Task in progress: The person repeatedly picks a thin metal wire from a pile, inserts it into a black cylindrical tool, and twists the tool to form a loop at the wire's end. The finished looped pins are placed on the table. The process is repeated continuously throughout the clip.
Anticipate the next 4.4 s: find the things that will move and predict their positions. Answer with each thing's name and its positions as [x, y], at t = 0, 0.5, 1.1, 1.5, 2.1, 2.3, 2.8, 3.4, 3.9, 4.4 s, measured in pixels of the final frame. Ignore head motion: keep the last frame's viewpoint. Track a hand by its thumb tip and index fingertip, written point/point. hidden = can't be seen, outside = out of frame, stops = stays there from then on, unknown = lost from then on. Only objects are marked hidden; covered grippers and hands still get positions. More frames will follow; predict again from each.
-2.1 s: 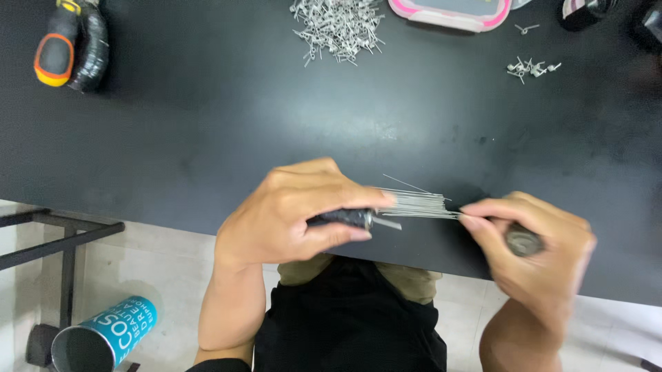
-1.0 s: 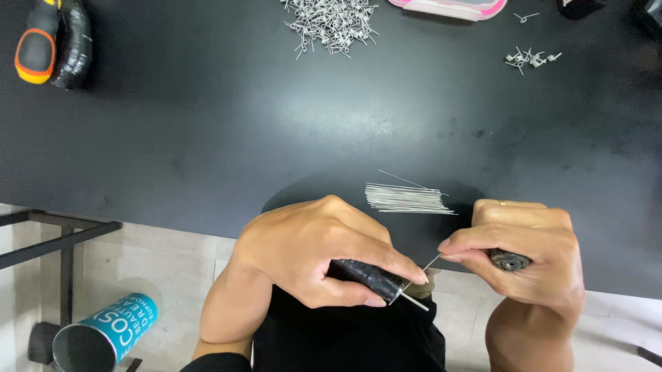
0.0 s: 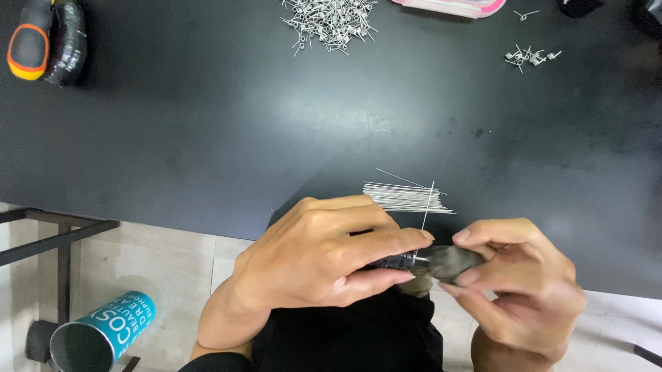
black cylindrical tool with metal pin: [389, 261] [397, 264] [401, 264] [390, 252] [409, 262] [384, 245] [412, 253] [384, 247] [368, 227] [317, 169]
worn gray-brown cylindrical twisting tool: [453, 263] [451, 268] [474, 268] [459, 250] [451, 252] [453, 240] [451, 247] [509, 222] [498, 223] [480, 229]
thin metal wire: [426, 213] [415, 215] [422, 247] [413, 226] [424, 271] [414, 222] [421, 249] [413, 246] [394, 223] hidden
left hand: [408, 266]/[423, 235] [415, 276]/[419, 240] [383, 258]/[473, 246] [382, 254]/[438, 245] [406, 260]/[435, 212] [381, 250]/[429, 227] [409, 265]/[438, 192] [403, 255]/[411, 222] [383, 235]/[387, 217] [339, 184]/[337, 96]
right hand: [444, 280]/[464, 281] [444, 277]/[480, 268] [513, 261]/[480, 285] [499, 237]/[466, 269] [443, 265]/[444, 243] [489, 231]/[436, 221] [461, 267]/[450, 244] [468, 191]/[482, 195] [462, 190]/[464, 196] [433, 200]/[437, 199]

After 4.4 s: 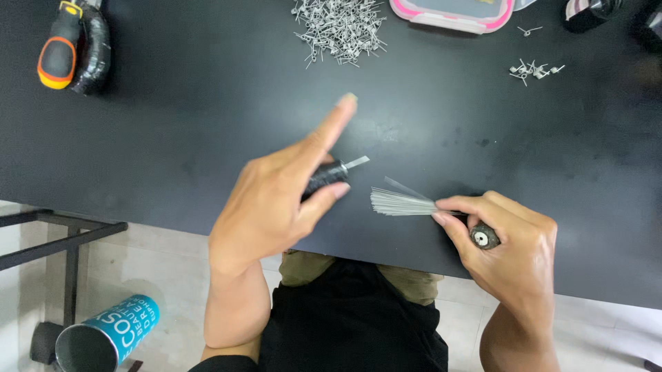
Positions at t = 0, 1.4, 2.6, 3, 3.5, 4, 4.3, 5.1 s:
black cylindrical tool with metal pin: [326, 176] [375, 287] [398, 262] [401, 265] [420, 280] [401, 260] [416, 261] [407, 252]
worn gray-brown cylindrical twisting tool: [484, 237] [509, 264] [453, 268] [452, 271] [459, 276] [470, 268] [456, 256] [449, 248]
thin metal wire: hidden [424, 279] [432, 214] [426, 217] [433, 295] [424, 236] [427, 258] [423, 260]
left hand: [347, 191]/[346, 107] [388, 308]/[422, 290] [416, 267]/[428, 239] [416, 274]/[428, 241] [417, 284]/[455, 230] [393, 263]/[471, 244] [411, 268]/[448, 207] [409, 267]/[433, 193]
right hand: [438, 207]/[441, 206] [450, 258]/[448, 255] [446, 278]/[476, 271] [444, 279]/[479, 273] [457, 286]/[465, 267] [506, 251]/[472, 280] [466, 273]/[451, 236] [457, 265]/[442, 238]

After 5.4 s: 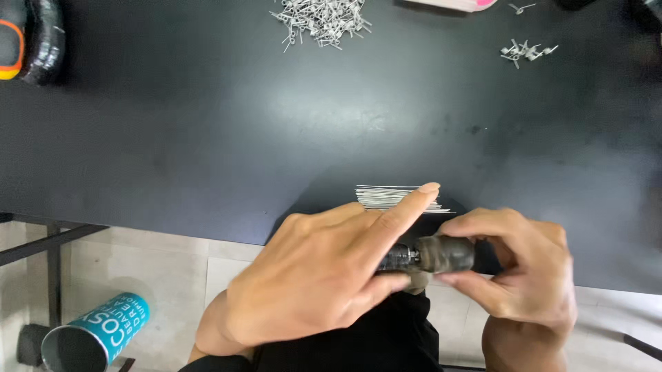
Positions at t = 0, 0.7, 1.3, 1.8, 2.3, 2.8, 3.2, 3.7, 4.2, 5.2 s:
black cylindrical tool with metal pin: [393, 257] [382, 244] [327, 197] [284, 160] [336, 262] [379, 252] [363, 242] [321, 205] [346, 243] [367, 285]
worn gray-brown cylindrical twisting tool: [446, 253] [510, 218] [501, 222] [462, 227] [514, 252] [461, 259] [492, 247] [477, 221] [548, 244] [515, 259]
bunch of straight metal wires: [393, 197] [393, 197] [393, 197] [390, 198] [409, 189] [409, 189] [409, 189] [403, 190] stops
thin metal wire: [413, 255] [410, 240] [328, 149] hidden hidden hidden hidden hidden hidden hidden
thin metal wire: hidden hidden hidden hidden hidden hidden hidden hidden [440, 237] [422, 274]
left hand: [405, 282]/[425, 188] [401, 248]/[401, 230] [325, 160]/[347, 123] [304, 165]/[287, 94] [355, 278]/[369, 257] [402, 264]/[412, 238] [386, 254]/[395, 233] [355, 210]/[353, 184] [372, 263]/[393, 230] [382, 316]/[419, 288]
right hand: [435, 277]/[454, 229] [470, 189]/[484, 202] [462, 192]/[472, 198] [419, 193]/[423, 198] [493, 220]/[516, 182] [436, 236]/[509, 189] [471, 215]/[501, 171] [433, 194]/[434, 194] [474, 214]/[482, 225] [446, 253]/[446, 251]

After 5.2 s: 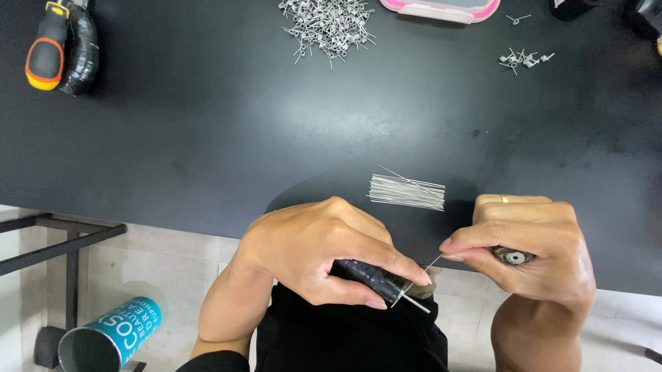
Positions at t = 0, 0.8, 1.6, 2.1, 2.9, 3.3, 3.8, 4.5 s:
black cylindrical tool with metal pin: [372, 279] [390, 258] [395, 262] [399, 257] [406, 250] [404, 249] [401, 246] [386, 245]
worn gray-brown cylindrical twisting tool: [513, 254] [464, 262] [452, 265] [461, 267] [446, 240] [445, 241] [442, 241] [505, 218]
thin metal wire: [425, 270] [431, 211] [421, 210] [419, 232] [416, 264] [415, 256] [414, 250] [412, 242]
left hand: [387, 309]/[421, 281] [412, 267]/[429, 235] [409, 268]/[419, 237] [407, 266]/[442, 245] [401, 253]/[414, 220] [400, 250]/[415, 219] [399, 264]/[426, 190] [400, 260]/[419, 202]
right hand: [447, 249]/[448, 248] [453, 289]/[493, 253] [443, 276]/[482, 264] [498, 273]/[449, 256] [446, 275]/[444, 210] [438, 263]/[443, 233] [444, 262]/[430, 227] [467, 190]/[476, 187]

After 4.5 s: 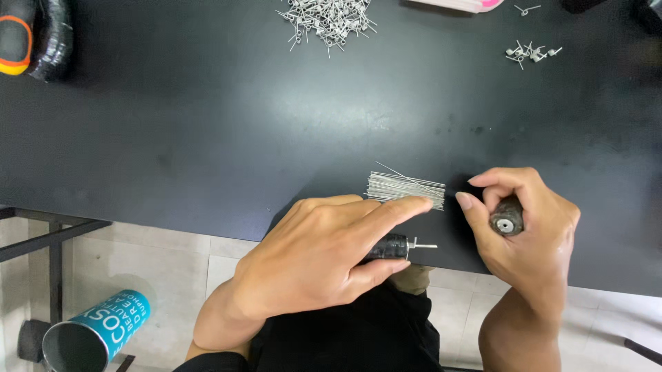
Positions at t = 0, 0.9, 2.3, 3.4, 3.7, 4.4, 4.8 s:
black cylindrical tool with metal pin: [385, 247] [301, 147] [371, 289] [369, 283] [370, 284] [385, 257] [389, 259]
worn gray-brown cylindrical twisting tool: [507, 219] [482, 221] [517, 264] [518, 263] [514, 258] [460, 261] [449, 261]
thin metal wire: hidden hidden [421, 289] [426, 273] [428, 266] [427, 209] [422, 209]
left hand: [400, 263]/[421, 204] [317, 159]/[288, 55] [389, 320]/[432, 288] [385, 309]/[420, 288] [386, 307]/[421, 288] [407, 265]/[422, 234] [408, 269]/[421, 233]
right hand: [468, 188]/[478, 187] [424, 210]/[446, 179] [452, 257]/[450, 258] [451, 252]/[456, 254] [447, 262]/[455, 249] [443, 278]/[479, 276] [440, 271]/[476, 264]

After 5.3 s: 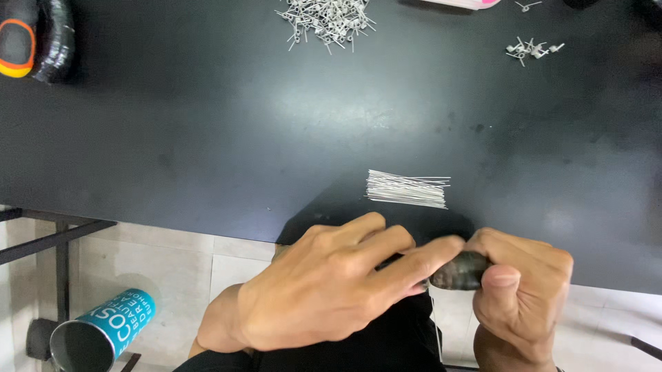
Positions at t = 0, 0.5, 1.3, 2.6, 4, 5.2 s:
black cylindrical tool with metal pin: [398, 260] [407, 261] [402, 257] [387, 245] [338, 229] [377, 272]
worn gray-brown cylindrical twisting tool: [459, 271] [446, 250] [443, 249] [512, 218] [557, 242] [480, 234]
thin metal wire: [434, 318] [419, 284] [414, 264] [412, 242] hidden hidden
thin metal wire: hidden hidden hidden hidden [449, 227] [432, 232]
left hand: [414, 273]/[450, 239] [406, 258]/[426, 220] [399, 257]/[425, 212] [401, 255]/[417, 207] [365, 250]/[390, 209] [401, 293]/[429, 256]
right hand: [503, 271]/[459, 272] [452, 298]/[441, 222] [439, 255]/[439, 240] [471, 188]/[485, 194] [487, 212]/[490, 221] [497, 251]/[494, 222]

